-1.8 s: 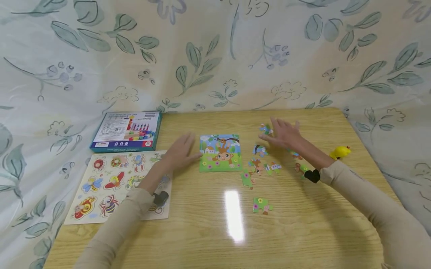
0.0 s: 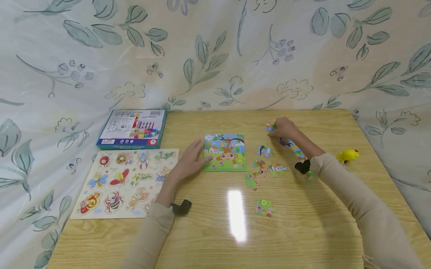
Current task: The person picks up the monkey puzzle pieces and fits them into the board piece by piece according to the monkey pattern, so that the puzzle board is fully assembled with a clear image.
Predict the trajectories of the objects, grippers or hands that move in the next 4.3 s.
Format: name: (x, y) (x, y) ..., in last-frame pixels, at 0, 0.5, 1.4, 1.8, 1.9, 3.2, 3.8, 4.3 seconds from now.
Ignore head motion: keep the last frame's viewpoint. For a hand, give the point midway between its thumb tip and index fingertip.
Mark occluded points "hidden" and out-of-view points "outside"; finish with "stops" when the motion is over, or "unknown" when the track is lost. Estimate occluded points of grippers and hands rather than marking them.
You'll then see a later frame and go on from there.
blue sky corner puzzle piece with cloud and leaves: (271, 128) (271, 129) (238, 127) (231, 127) (230, 127) (211, 140) stops
left hand: (210, 148) (211, 153) (210, 158) stops
right hand: (275, 134) (275, 135) (240, 127) (233, 129) (233, 129) (214, 138) (212, 143) (214, 144)

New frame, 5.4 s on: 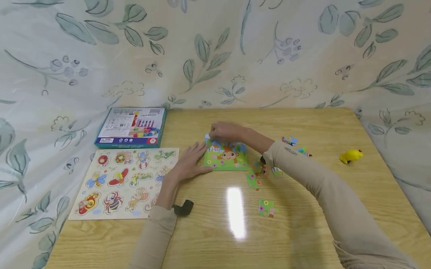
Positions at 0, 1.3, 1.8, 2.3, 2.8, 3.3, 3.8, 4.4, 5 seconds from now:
right hand: (214, 141) (216, 140) (216, 135) (268, 132) (296, 147) (301, 158) (303, 146) (288, 144) (288, 143)

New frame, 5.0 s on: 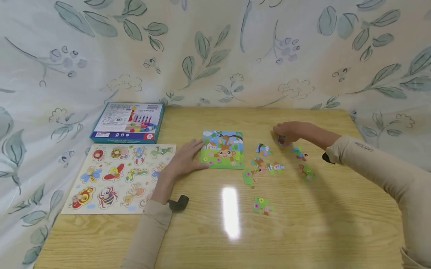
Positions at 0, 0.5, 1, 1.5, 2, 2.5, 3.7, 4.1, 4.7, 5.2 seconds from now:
blue puzzle piece with branch and monkey tail: (281, 139) (283, 138) (283, 138) (255, 128) (230, 136) (217, 137) (221, 138) stops
right hand: (285, 142) (285, 141) (284, 140) (255, 127) (228, 137) (218, 138) (221, 141) stops

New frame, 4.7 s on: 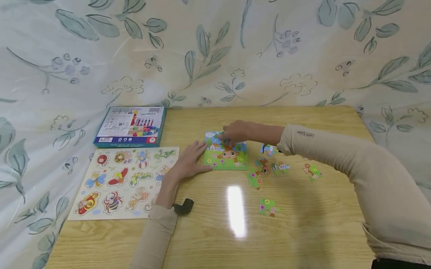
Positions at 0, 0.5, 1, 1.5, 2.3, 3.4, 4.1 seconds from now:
right hand: (226, 143) (224, 143) (225, 141) (237, 126) (312, 143) (304, 151) (273, 151)

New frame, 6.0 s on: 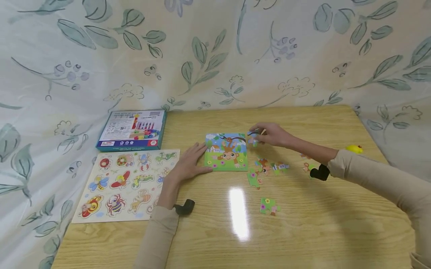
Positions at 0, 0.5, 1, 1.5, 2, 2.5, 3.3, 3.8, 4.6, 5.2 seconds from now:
blue corner puzzle piece with curved dark branch: (253, 137) (239, 139) stops
right hand: (255, 136) (239, 137) (233, 136) (234, 141) (232, 136) (234, 141) (234, 139) (235, 140) (239, 146) (236, 147)

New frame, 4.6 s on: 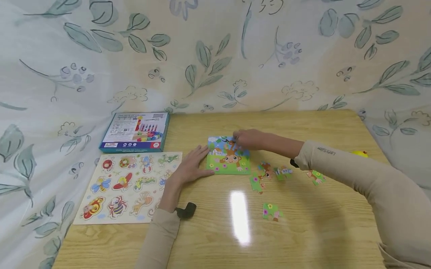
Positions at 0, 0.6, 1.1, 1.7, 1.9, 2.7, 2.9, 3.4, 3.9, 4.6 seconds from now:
right hand: (241, 149) (239, 150) (240, 149) (241, 149) (240, 147) (304, 168) (318, 175) (314, 181) (282, 183) (286, 181)

